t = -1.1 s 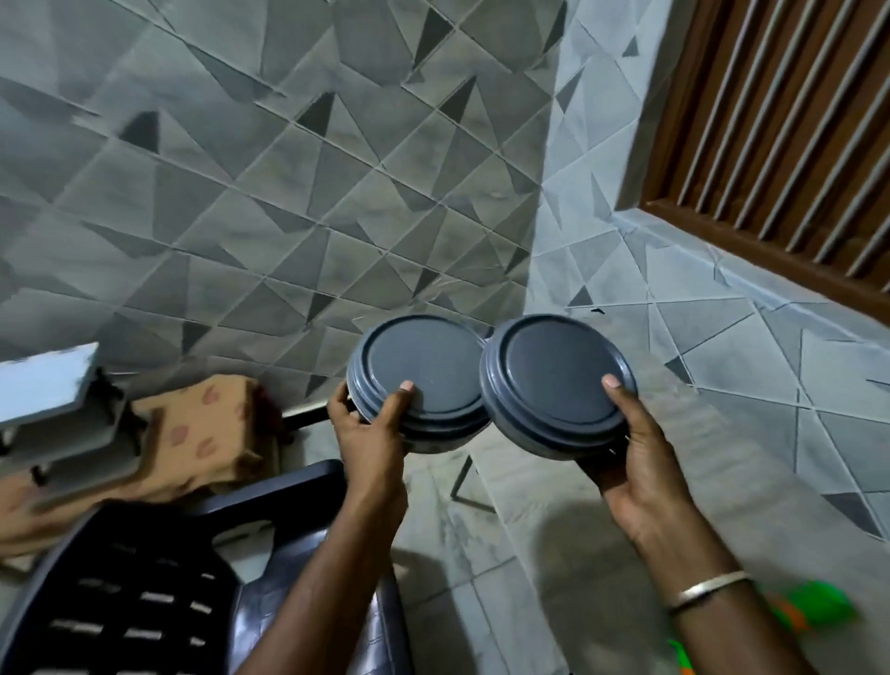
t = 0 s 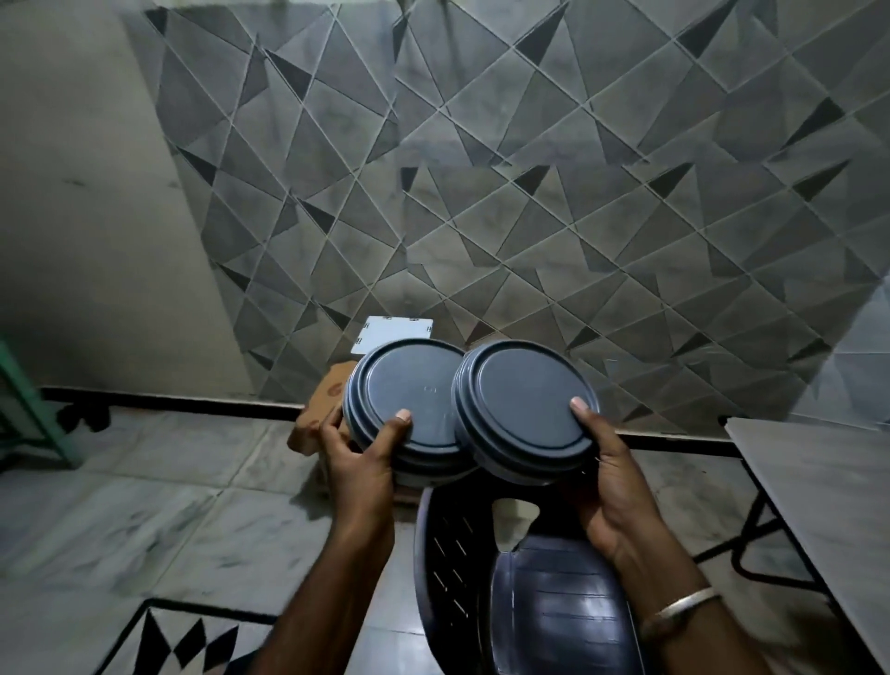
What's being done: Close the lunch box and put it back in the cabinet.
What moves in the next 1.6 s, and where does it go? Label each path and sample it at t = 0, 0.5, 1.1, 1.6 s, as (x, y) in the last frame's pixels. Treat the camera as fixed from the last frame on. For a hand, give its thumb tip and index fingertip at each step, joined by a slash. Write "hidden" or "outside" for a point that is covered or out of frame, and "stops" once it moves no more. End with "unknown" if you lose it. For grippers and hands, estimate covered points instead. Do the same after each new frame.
round grey lunch box: (409, 406) (296, 389) (313, 330) (310, 301)
round grey lunch box: (524, 409) (393, 376) (384, 322) (359, 302)
left hand: (408, 414)/(357, 395) (293, 399)/(246, 389) (309, 334)/(276, 326) (302, 305)/(283, 297)
right hand: (567, 405)/(550, 410) (423, 367)/(421, 366) (405, 317)/(406, 321) (374, 295)/(384, 301)

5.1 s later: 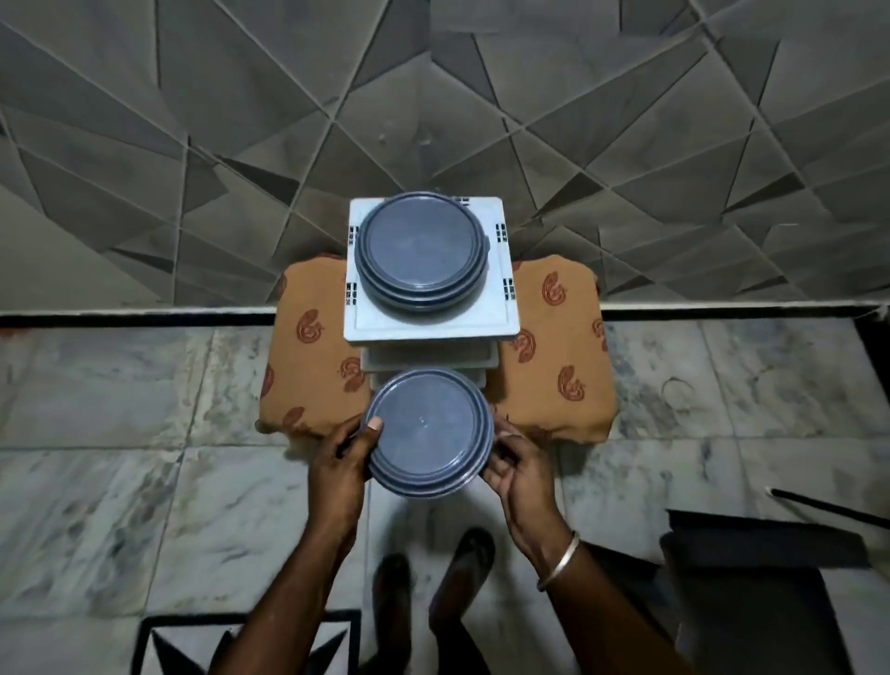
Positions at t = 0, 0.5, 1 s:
round grey lunch box: (428, 430) (414, 382) (418, 356)
left hand: (377, 424)/(377, 416) (381, 370)/(375, 368) (377, 356)/(373, 341)
right hand: (498, 441)/(484, 423) (482, 392)/(490, 377) (474, 367)/(477, 355)

